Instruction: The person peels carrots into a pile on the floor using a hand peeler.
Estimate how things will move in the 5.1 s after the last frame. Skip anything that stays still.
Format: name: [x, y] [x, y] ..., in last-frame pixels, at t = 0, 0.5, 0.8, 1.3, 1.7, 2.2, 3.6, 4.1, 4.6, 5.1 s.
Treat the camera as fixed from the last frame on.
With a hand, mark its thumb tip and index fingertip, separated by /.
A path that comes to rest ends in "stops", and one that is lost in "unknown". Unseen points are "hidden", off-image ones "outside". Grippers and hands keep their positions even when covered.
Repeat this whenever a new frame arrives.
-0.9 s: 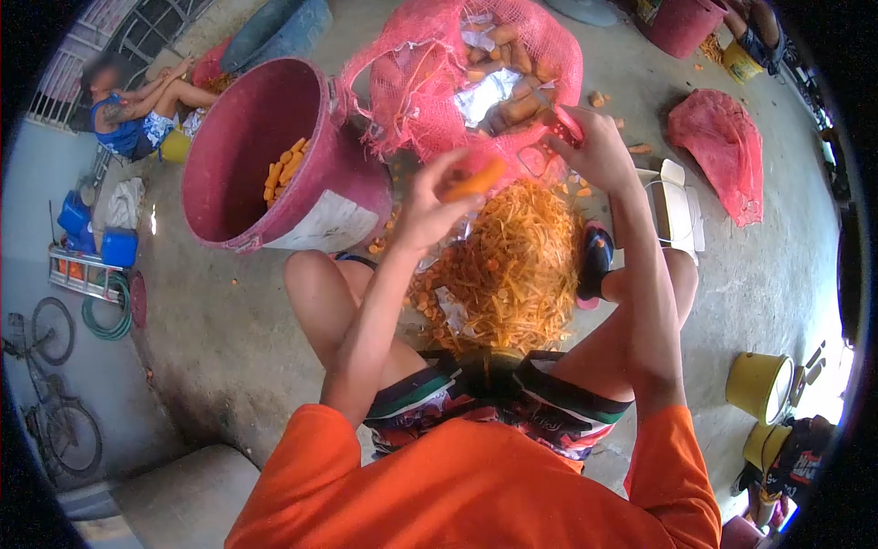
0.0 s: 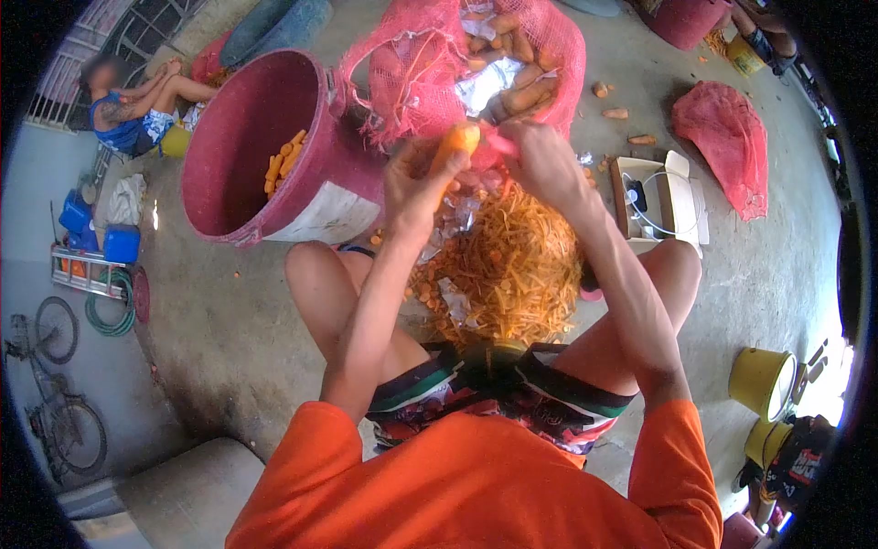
short peeled carrot: [454, 151] [446, 158] [420, 166] hidden hidden hidden hidden hidden hidden hidden
long thick carrot: [527, 97] [527, 97] [527, 97] [527, 97] [537, 91] [475, 118] [459, 178] [463, 174] [468, 184] [460, 177]
red-handled knife: [497, 143] [498, 156] [534, 145] [583, 114] [601, 107] [590, 117] [567, 69] [562, 111] [565, 92] [558, 116]
orange hand peeler: hidden [506, 200] [530, 188] [570, 161] [585, 156] [573, 164] [511, 108] [502, 157] [509, 131] [493, 160]
left hand: [461, 155]/[451, 142] [469, 169]/[446, 151] [387, 174]/[388, 143] [470, 94]/[476, 94] [537, 104]/[510, 88] [477, 92]/[493, 98] [454, 139]/[476, 132] [460, 129]/[489, 132] [464, 138]/[484, 135] [459, 132]/[477, 126]
right hand: [505, 154]/[507, 138] [497, 167]/[500, 148] [518, 158]/[532, 147] [573, 129]/[585, 130] [595, 124]/[604, 119] [580, 131]/[591, 129] [513, 107]/[510, 87] [511, 145]/[503, 129] [521, 120]/[519, 109] [507, 145]/[501, 126]

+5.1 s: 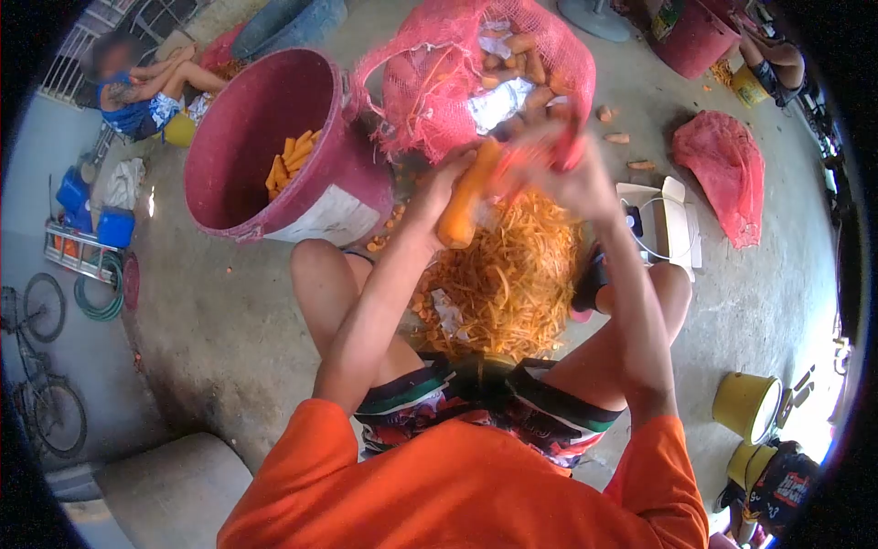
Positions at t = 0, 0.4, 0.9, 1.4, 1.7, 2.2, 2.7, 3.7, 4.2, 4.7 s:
red-handled knife: [571, 141] [536, 148] [593, 110] [549, 155] [586, 117] [535, 170] [597, 108] [559, 138] [605, 105] [540, 173]
orange hand peeler: [505, 178] [483, 191] [533, 137] [492, 204] [523, 155] [475, 219] [530, 134] [501, 175] [525, 135] [477, 223]
right hand: [520, 165]/[516, 147] [501, 169]/[502, 147] [540, 136]/[541, 119] [509, 176]/[507, 153] [525, 154]/[523, 139] [503, 182]/[497, 160] [538, 129]/[536, 116] [512, 164]/[511, 141] [534, 130]/[533, 116] [502, 180]/[498, 162]

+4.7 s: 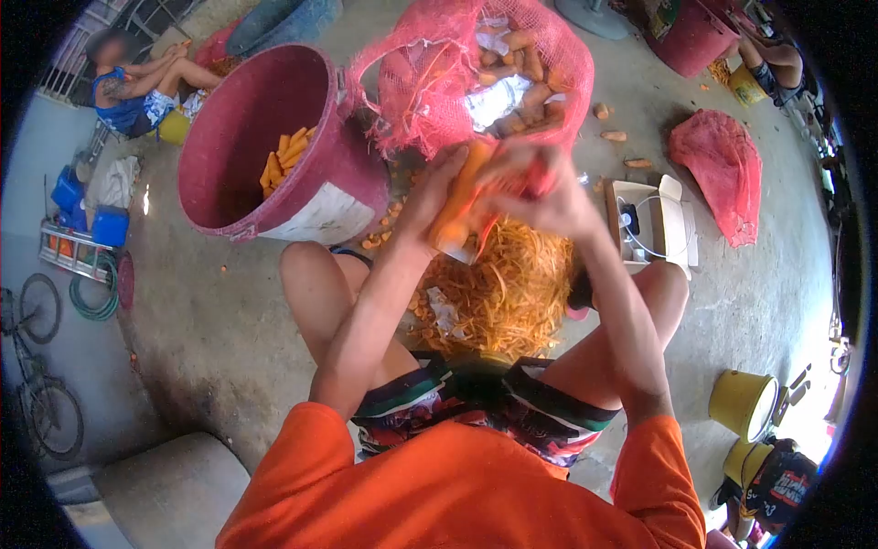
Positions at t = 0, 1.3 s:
red-handled knife: [539, 172] [585, 118]
orange hand peeler: [475, 222] [519, 146]
left hand: [463, 146]/[482, 148] [471, 157]/[492, 163]
right hand: [500, 179]/[496, 160] [525, 152]/[525, 137]

